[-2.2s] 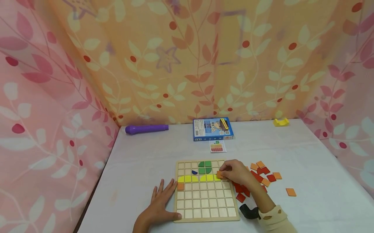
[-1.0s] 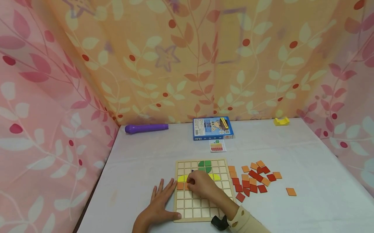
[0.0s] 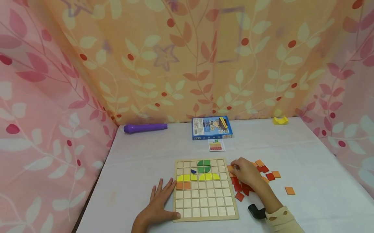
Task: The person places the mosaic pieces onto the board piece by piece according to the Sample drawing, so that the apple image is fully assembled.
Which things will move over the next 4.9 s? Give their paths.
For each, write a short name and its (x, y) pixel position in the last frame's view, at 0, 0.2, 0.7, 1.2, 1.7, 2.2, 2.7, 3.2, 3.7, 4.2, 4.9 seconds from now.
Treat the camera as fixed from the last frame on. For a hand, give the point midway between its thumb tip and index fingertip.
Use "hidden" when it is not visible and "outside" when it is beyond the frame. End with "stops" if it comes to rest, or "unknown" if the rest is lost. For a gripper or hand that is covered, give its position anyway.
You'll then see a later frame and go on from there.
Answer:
orange square mosaic tile: (231, 168) (231, 168) (231, 169) (231, 168) (224, 174) (213, 180) (199, 185) (194, 185) stops
right hand: (230, 170) (231, 170) (231, 169) (231, 167) (224, 173) (212, 179) (198, 184) (193, 186) (203, 177) (230, 174) (232, 176)

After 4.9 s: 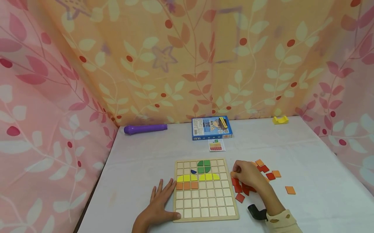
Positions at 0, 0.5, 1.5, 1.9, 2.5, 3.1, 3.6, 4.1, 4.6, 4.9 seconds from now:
orange square mosaic tile: (233, 175) (232, 174) (202, 184) stops
orange square mosaic tile: (243, 174) (243, 174) (243, 174) (243, 174) (243, 174) (243, 174) (244, 175) (241, 176) (224, 181) (214, 183)
right hand: (232, 176) (232, 174) (202, 184) (201, 185) (228, 175) (245, 176) (246, 176) (243, 175) (226, 179) (215, 181)

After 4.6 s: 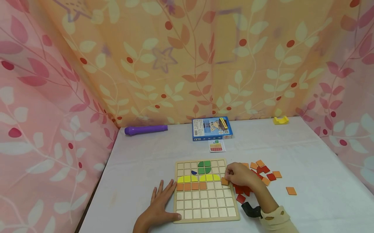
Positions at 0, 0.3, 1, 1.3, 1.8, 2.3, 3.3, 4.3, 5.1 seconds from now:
orange square mosaic tile: (225, 181) (215, 184) (210, 185) stops
orange square mosaic tile: (245, 165) (245, 165) (245, 165) (245, 165) (246, 166) (246, 167) (241, 172) (218, 184) (218, 184)
right hand: (226, 179) (215, 181) (218, 178) (239, 165) (247, 168) (247, 169) (241, 175) (218, 187) (239, 179)

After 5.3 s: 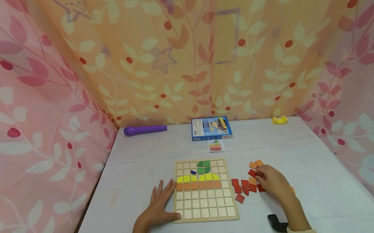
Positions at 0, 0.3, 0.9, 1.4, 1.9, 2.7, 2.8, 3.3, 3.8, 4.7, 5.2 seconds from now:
orange square mosaic tile: (265, 181) (264, 181) (265, 181) (255, 183) (232, 191) (199, 197) (194, 198) (180, 194) stops
right hand: (255, 178) (264, 183) (268, 185) (258, 187) (233, 195) (200, 200) (195, 200) (182, 198) (180, 200) (254, 184) (252, 183)

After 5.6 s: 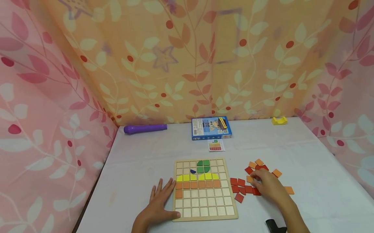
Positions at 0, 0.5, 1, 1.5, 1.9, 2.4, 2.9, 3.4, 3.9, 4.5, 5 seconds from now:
orange square mosaic tile: (250, 179) (247, 180) (237, 181) (223, 185) (212, 187) (195, 193) (187, 194) stops
right hand: (251, 183) (248, 184) (238, 185) (223, 188) (212, 189) (195, 196) (188, 197) (191, 202) (240, 173) (254, 168) (253, 167)

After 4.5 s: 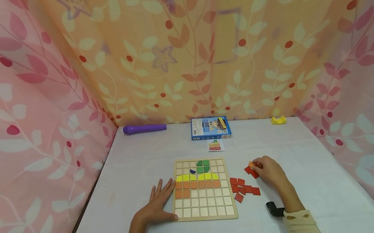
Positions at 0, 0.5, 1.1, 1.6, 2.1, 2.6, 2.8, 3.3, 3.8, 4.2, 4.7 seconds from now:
orange square mosaic tile: (252, 164) (251, 164) (250, 168) (234, 176) (216, 185) (199, 190) (195, 192) stops
right hand: (253, 168) (252, 167) (252, 168) (235, 175) (215, 184) (197, 190) (194, 192) (191, 198) (219, 179) (259, 163) (259, 164)

